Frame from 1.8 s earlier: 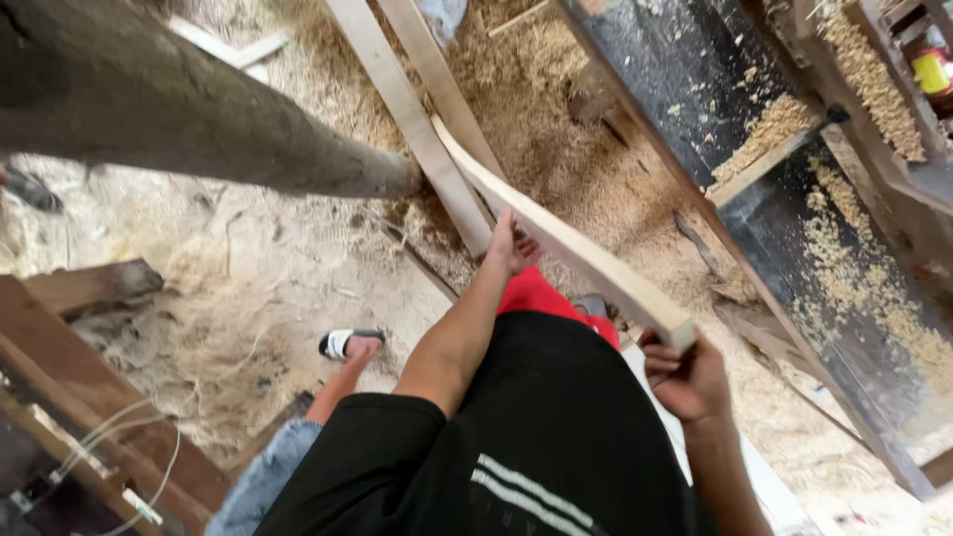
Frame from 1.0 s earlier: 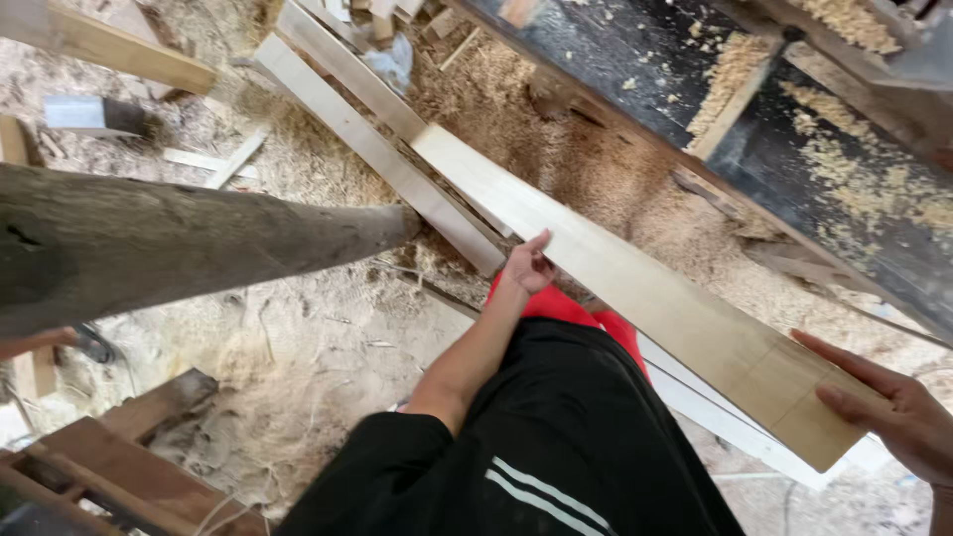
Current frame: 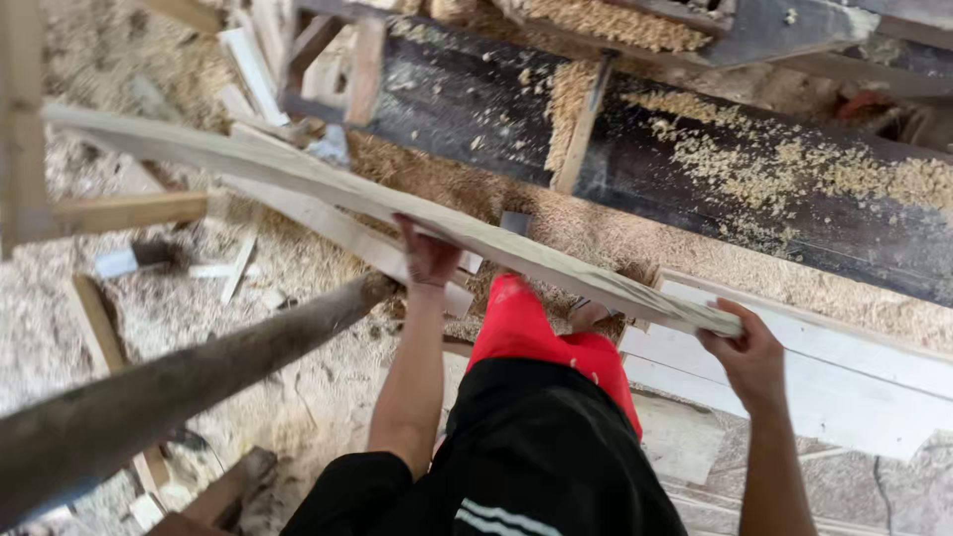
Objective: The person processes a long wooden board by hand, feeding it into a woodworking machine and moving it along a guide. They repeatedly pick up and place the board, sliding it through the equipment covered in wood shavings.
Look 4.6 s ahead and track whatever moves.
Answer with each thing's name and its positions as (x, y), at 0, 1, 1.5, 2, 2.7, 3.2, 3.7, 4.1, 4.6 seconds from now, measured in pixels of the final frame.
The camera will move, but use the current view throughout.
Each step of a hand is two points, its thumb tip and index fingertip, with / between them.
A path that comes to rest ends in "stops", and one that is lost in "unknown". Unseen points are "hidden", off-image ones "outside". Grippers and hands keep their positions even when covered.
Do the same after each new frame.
long pale curved wooden board: (410, 213) (434, 71) (476, 55) (471, 53) (478, 42) (491, 37) (477, 49) (471, 71) (469, 77)
left hand: (398, 220)/(441, 203) (536, 174)/(525, 130) (580, 166)/(594, 101) (584, 156)/(596, 95) (587, 155)/(603, 92) (592, 152)/(607, 90) (595, 148)/(607, 81) (594, 175)/(609, 115) (597, 171)/(613, 106)
right hand: (705, 334)/(721, 307) (671, 174)/(688, 159) (679, 141)/(683, 131) (681, 138)/(681, 128) (684, 138)/(685, 129) (688, 137)/(688, 128) (691, 124)/(693, 117) (681, 168)/(683, 161) (695, 156)/(694, 150)

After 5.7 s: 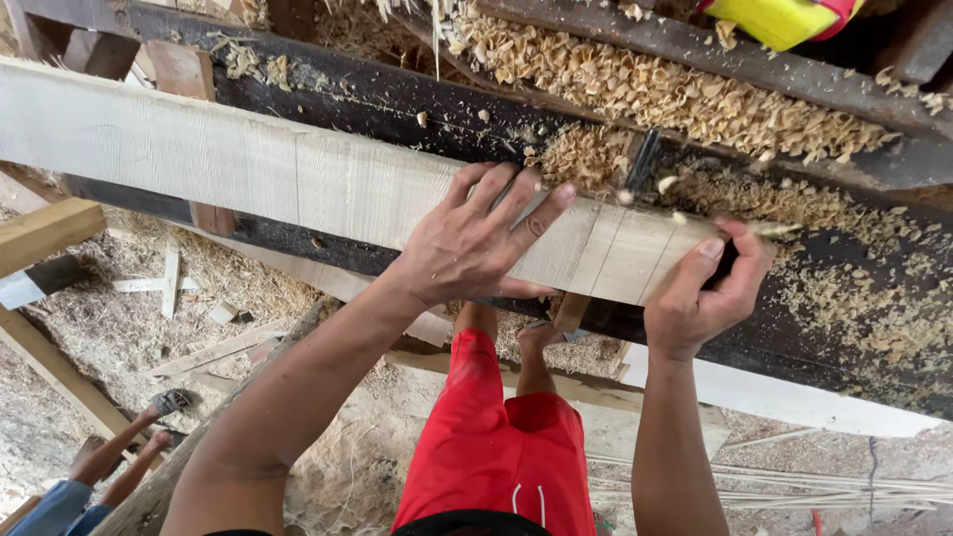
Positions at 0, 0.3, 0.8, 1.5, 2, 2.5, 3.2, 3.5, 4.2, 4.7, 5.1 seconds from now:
long pale curved wooden board: (295, 176) (296, 126) (285, 237) (422, 223) (420, 215) (426, 209) (432, 183) (425, 221) (615, 301) (651, 288) (655, 279)
left hand: (551, 296)/(566, 188) (566, 279)/(582, 156) (487, 377)/(499, 264) (520, 330)/(525, 202) (524, 312)/(532, 193) (524, 307)/(535, 188) (525, 281)/(536, 158) (532, 302)/(541, 175) (385, 303)/(354, 187) (476, 308)/(452, 179) (474, 303)/(452, 169)
right hand: (716, 245)/(716, 230) (741, 214)/(747, 197) (756, 354)/(763, 341) (666, 352)/(750, 278) (676, 343)/(756, 275) (677, 343)/(760, 277) (701, 315)/(787, 241) (683, 338)/(771, 260) (700, 388)/(782, 315) (666, 330)/(720, 259) (661, 320)/(717, 251)

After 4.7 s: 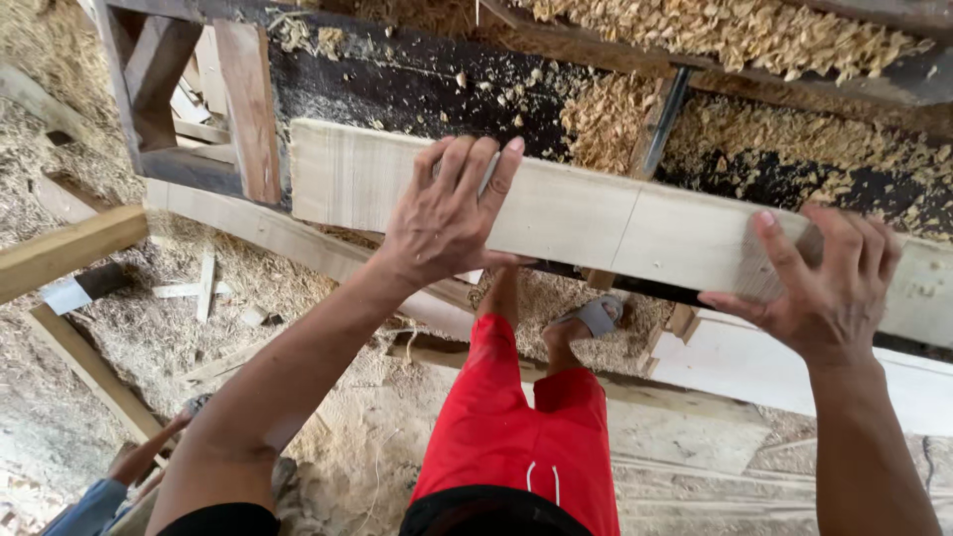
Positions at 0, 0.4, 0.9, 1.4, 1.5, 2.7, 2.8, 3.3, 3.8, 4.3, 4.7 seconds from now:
long pale curved wooden board: (700, 243) (704, 235) (706, 220) (710, 203) (711, 207) (890, 286) (882, 290) (888, 283) (887, 278) (900, 272) (936, 277)
left hand: (523, 267)/(509, 130) (522, 261)/(510, 120) (522, 244)/(514, 105) (517, 233)/(517, 94) (520, 228)/(520, 83) (579, 185)/(580, 173) (580, 182)/(581, 173) (592, 167)/(589, 158) (599, 153)/(595, 146) (595, 141)/(594, 135) (589, 166)/(587, 164)
right hand: (710, 295)/(766, 220) (703, 286)/(762, 213) (703, 282)/(764, 206) (713, 269)/(776, 188) (714, 262)/(781, 182) (666, 290)/(724, 229) (670, 287)/(724, 227) (674, 282)/(728, 221) (675, 275)/(731, 215) (677, 265)/(736, 200) (671, 279)/(724, 214)

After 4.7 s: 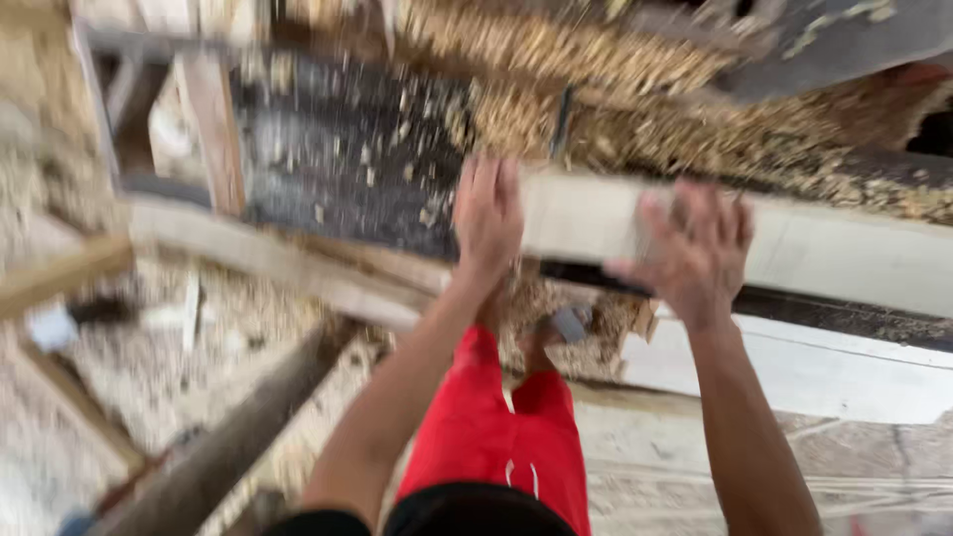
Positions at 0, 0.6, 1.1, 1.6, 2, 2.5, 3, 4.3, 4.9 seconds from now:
long pale curved wooden board: (819, 247) outside (897, 443) outside outside outside (819, 463) hidden (899, 425)
long pale curved wooden board: (372, 261) (372, 261) (372, 261) (372, 261) (372, 261) (372, 261) (372, 261) (318, 274) (360, 369)
left hand: (512, 158)/(513, 157) (532, 288)/(504, 276) (749, 306)/(724, 281) (652, 487)/(632, 434) (607, 502)/(580, 460) (697, 450)/(673, 426) (537, 356)/(524, 348) (479, 387)/(468, 379) (453, 351)/(470, 348)
right hand: (601, 264)/(645, 201) (793, 333)/(841, 303) outside unknown

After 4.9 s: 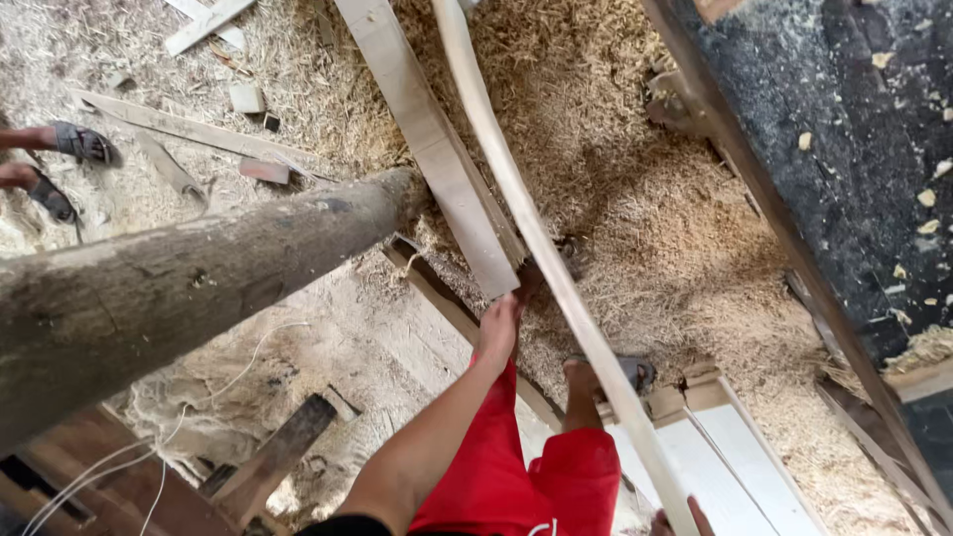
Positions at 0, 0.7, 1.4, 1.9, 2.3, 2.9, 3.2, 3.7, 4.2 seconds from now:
long pale curved wooden board: (536, 246) (545, 336) (820, 153) (813, 122) (828, 89) (830, 87) (835, 92) (827, 93) (822, 81)
left hand: (511, 292)/(518, 302) (554, 337)/(565, 313) (902, 343)/(819, 297) outside outside outside (939, 470)/outside (942, 464)/outside (941, 457)/outside
right hand: (698, 472)/(688, 458) outside outside outside outside outside outside outside outside

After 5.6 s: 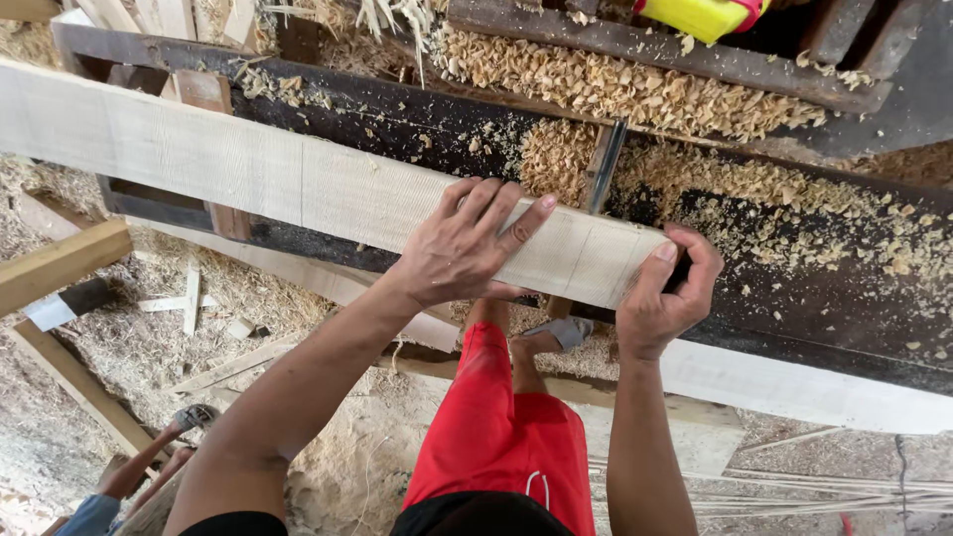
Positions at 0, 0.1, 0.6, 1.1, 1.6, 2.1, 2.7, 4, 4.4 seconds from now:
long pale curved wooden board: (302, 182) (307, 177) (313, 171) (313, 172) (301, 158) (345, 232) (498, 265) (489, 225) (492, 224)
left hand: (522, 301)/(550, 197) (520, 298)/(552, 195) (526, 296)/(553, 189) (530, 288)/(554, 185) (533, 283)/(551, 172) (639, 382)/(664, 311) (520, 318)/(528, 220) (523, 293)/(532, 189) (527, 285)/(537, 172)
right hand: (671, 250)/(672, 238) (672, 250)/(672, 237) (675, 242)/(674, 231) (680, 237)/(679, 228) (679, 223)/(685, 215) (704, 329)/(708, 314) (598, 327)/(657, 269) (606, 300)/(663, 241) (614, 289)/(671, 228)

